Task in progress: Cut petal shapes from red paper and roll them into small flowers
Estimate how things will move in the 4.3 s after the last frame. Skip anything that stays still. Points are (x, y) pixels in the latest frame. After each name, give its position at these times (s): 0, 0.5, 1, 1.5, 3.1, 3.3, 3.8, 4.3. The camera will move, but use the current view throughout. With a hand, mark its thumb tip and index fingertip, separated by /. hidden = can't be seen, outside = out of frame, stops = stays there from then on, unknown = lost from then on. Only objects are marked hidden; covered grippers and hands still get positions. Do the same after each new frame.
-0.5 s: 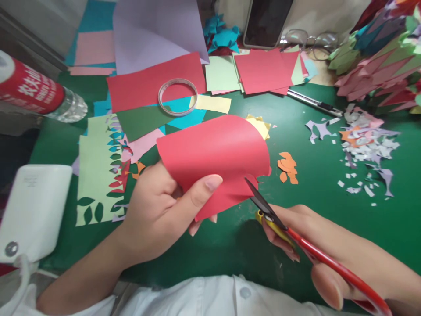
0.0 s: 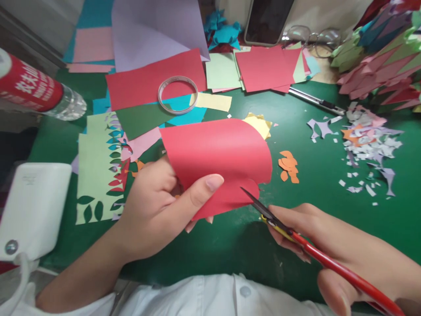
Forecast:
red paper sheet with cut edge: (218, 164) (227, 165) (217, 156) (213, 151) (208, 162) (206, 162) (217, 170) (224, 184)
scissors with red and yellow handles: (295, 237) (297, 241) (283, 232) (277, 231) (274, 237) (275, 236) (312, 191) (309, 199)
left hand: (222, 176)/(213, 212) (225, 179)/(213, 207) (215, 169)/(203, 194) (217, 168)/(209, 184) (229, 190)/(219, 229) (227, 187)/(226, 222) (237, 197)/(242, 226) (243, 194)/(253, 185)
right hand: outside/(285, 248) outside/(296, 254) (327, 311)/(283, 248) (305, 293)/(274, 247) (264, 249)/(269, 252) (285, 265)/(270, 253) (279, 198)/(276, 203) (267, 202)/(283, 225)

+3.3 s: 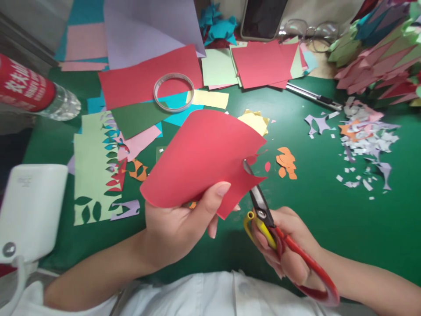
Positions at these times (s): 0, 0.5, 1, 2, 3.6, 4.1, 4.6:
red paper sheet with cut edge: (203, 160) (214, 167) (222, 182) (204, 166) (214, 153) (218, 161) (213, 158)
scissors with red and yellow handles: (272, 232) (309, 187) (306, 195) (308, 160) hidden hidden (285, 225)
left hand: (224, 184)/(224, 219) (234, 194)/(239, 222) (240, 191)/(250, 182) (215, 165)/(209, 143) (232, 174)/(238, 195) (240, 185)/(251, 212) (238, 183)/(248, 213)
right hand: (282, 261)/(268, 248) (277, 194)/(273, 200) (264, 199)/(280, 221) (277, 166)/(286, 181) unknown

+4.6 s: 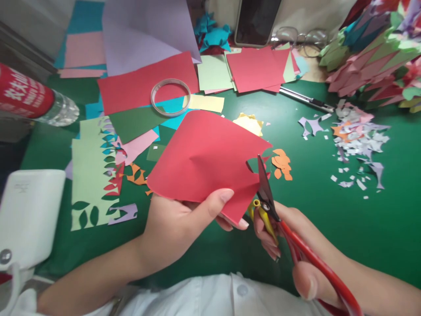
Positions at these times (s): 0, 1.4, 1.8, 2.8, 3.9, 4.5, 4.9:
red paper sheet with cut edge: (208, 162) (205, 156) (212, 154) (216, 157) (219, 143) (218, 145) (222, 148)
scissors with red and yellow handles: (280, 226) (286, 220) (287, 224) (285, 224) (285, 226) (278, 235) (276, 234)
left hand: (232, 185)/(242, 214) (221, 186)/(220, 185) (217, 192)/(225, 195) (204, 187)/(209, 162) (215, 172)/(208, 180) (213, 176)/(210, 178) (217, 179)/(212, 188)
right hand: (303, 292)/(266, 242) (311, 301)/(295, 243) (312, 310)/(297, 245) (301, 302)/(306, 247) (285, 283)/(285, 244) (277, 297)/(274, 255) (317, 307)/(278, 254)

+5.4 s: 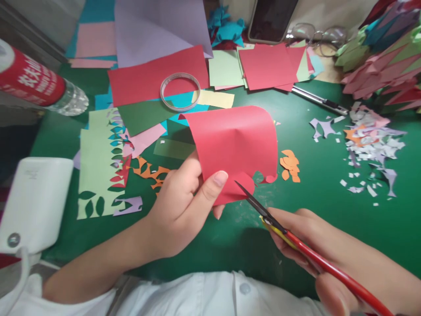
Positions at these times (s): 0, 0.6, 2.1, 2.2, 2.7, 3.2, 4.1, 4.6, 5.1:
red paper sheet with cut edge: (235, 149) (237, 147) (210, 148) (210, 150) (209, 150) (212, 153) (208, 149) (235, 174) (220, 174)
scissors with red and yellow handles: (288, 234) (290, 233) (265, 237) (265, 237) (264, 237) (261, 238) (287, 219) (303, 209) (299, 214)
left hand: (224, 174)/(220, 186) (222, 175)/(213, 191) (230, 182)/(237, 221) (231, 183)/(237, 221) (229, 182)/(236, 228) (232, 186)/(242, 234) (227, 174)/(236, 228) (256, 219)/(263, 233) (248, 194)/(250, 188)
right hand: (336, 308)/(283, 253) outside/(301, 254) (290, 298)/(259, 251) (290, 295)/(260, 249) (279, 293)/(262, 254) (278, 286)/(253, 251) (258, 218)/(265, 235) (265, 208)/(269, 218) (261, 212)/(269, 230)

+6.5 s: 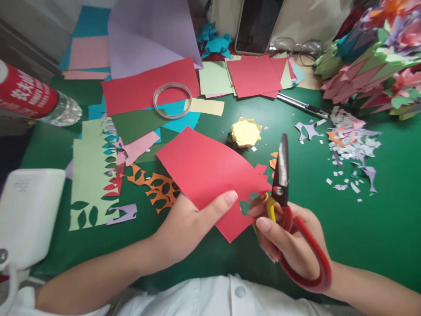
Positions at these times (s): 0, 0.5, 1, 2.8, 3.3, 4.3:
red paper sheet with cut edge: (212, 176) (221, 169) (207, 157) (211, 168) (209, 167) (208, 166)
scissors with red and yellow handles: (282, 211) (294, 207) (267, 248) (267, 243) (267, 239) hidden
left hand: (234, 189)/(238, 183) (243, 210)/(246, 236) (229, 189)/(233, 205) (233, 205)/(232, 235) (226, 201)/(214, 233) (227, 203)/(222, 231)
right hand: (254, 216)/(251, 222) (266, 217)/(270, 224) outside/(252, 256) (275, 291)/(254, 258) (295, 302)/(262, 259) unknown

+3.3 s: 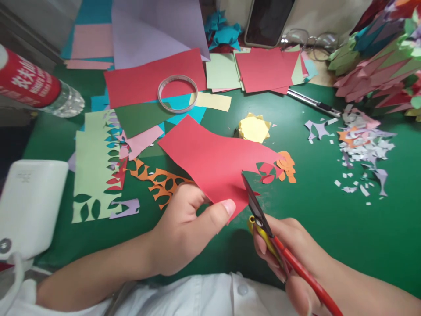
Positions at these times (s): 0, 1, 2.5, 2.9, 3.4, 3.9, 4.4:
left hand: (233, 200)/(220, 232) (234, 202)/(229, 231) (236, 203)/(228, 237) (236, 201)/(228, 234) (235, 200)/(213, 232) (229, 198)/(206, 227) (226, 200)/(192, 224)

